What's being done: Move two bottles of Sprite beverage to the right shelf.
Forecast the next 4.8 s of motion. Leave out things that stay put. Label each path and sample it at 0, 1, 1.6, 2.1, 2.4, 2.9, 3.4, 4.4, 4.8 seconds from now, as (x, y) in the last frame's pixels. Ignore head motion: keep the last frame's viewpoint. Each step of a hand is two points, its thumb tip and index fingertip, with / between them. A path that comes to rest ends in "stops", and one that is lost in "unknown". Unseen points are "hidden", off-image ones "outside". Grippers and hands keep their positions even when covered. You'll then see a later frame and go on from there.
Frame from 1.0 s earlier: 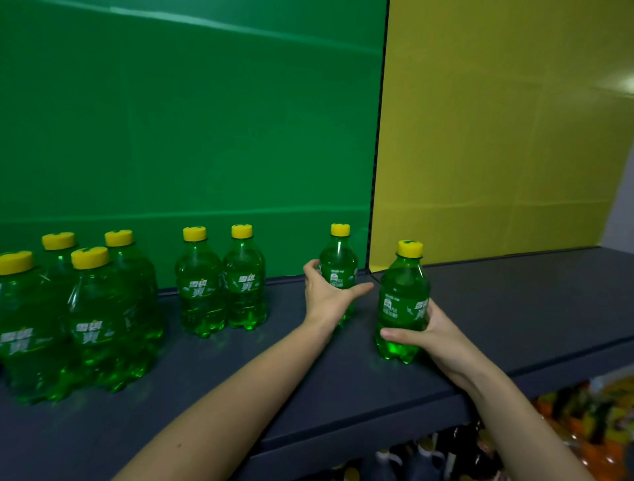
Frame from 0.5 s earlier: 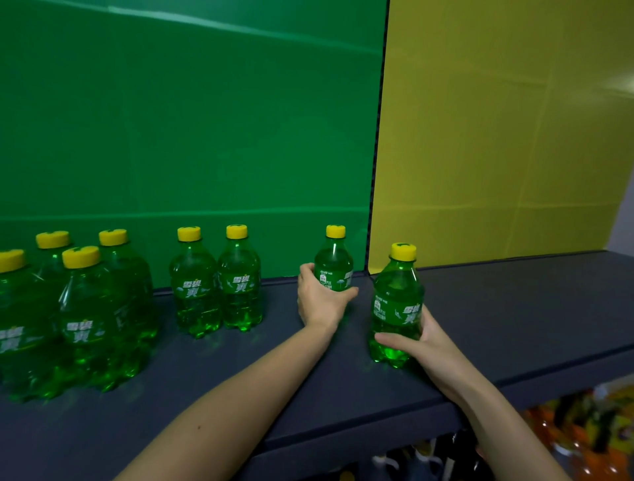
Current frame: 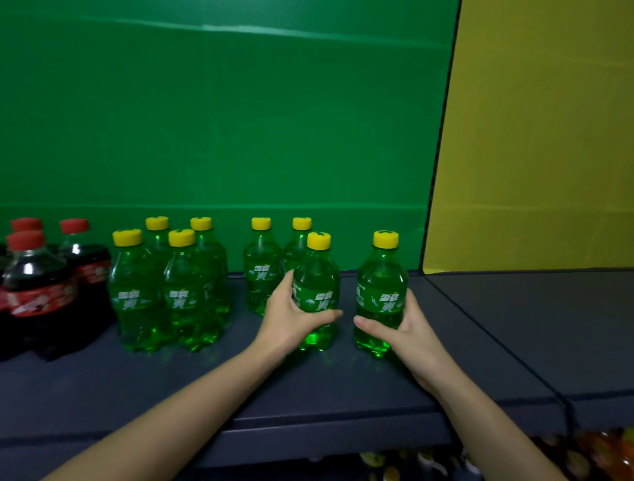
green Sprite bottle: (316, 292) (257, 289) (259, 289) (259, 289) (256, 289) (250, 288) stops
green Sprite bottle: (380, 295) (304, 289) (305, 290) (303, 289) (301, 290) (296, 289) stops
green Sprite bottle: (137, 292) (137, 292) (137, 292) (130, 292) (137, 291) (152, 290) stops
green Sprite bottle: (160, 250) (160, 250) (160, 250) (156, 245) (164, 245) (178, 245) (179, 259) stops
green Sprite bottle: (210, 261) (210, 261) (210, 261) (210, 261) (206, 247) (214, 245) stops
green Sprite bottle: (263, 266) (263, 266) (263, 266) (263, 266) (252, 254) (248, 250) (248, 244) stops
small cola bottle: (87, 273) (87, 273) (87, 273) (87, 273) (87, 273) (87, 273) (87, 273) (87, 273) (80, 250)
left hand: (340, 314)/(320, 278) (272, 318)/(249, 280) (190, 316)/(183, 300) (162, 315)/(124, 256) (169, 317)/(153, 265) (177, 321)/(168, 264) (124, 338)/(125, 314) outside outside
right hand: (352, 319)/(374, 280) (287, 324)/(315, 278) (293, 316)/(320, 273) (275, 320)/(315, 260) (262, 322)/(306, 264) (265, 317)/(301, 263) (307, 325)/(324, 304) (28, 362)/(31, 328) outside/(78, 268)

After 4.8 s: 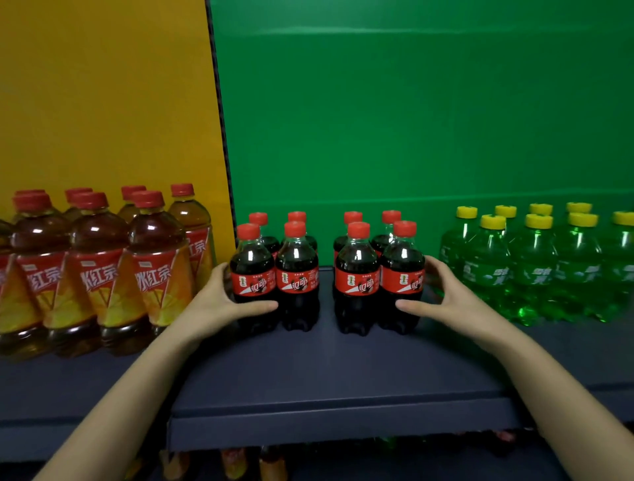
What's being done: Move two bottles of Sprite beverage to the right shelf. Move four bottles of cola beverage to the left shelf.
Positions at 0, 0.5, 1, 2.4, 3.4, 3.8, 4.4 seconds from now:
small cola bottle: (402, 278) (402, 276) (396, 276) hidden (266, 280) (266, 280) hidden
small cola bottle: (263, 238) (264, 238) (274, 240) (262, 254) stops
red-label iced tea bottle: outside outside outside outside outside outside (3, 280)
red-label iced tea bottle: (160, 270) (160, 270) (160, 270) (160, 270) (150, 273) (151, 272) (119, 276)
left hand: (280, 308)/(239, 259) (280, 307)/(261, 253) (290, 309)/(268, 255) outside outside/(52, 269) outside/(36, 273) outside
right hand: (397, 309)/(413, 254) (383, 308)/(394, 244) (375, 305)/(393, 238) (165, 346)/(186, 292) (92, 318)/(177, 256) (95, 316)/(176, 257) (123, 332)/(116, 319)

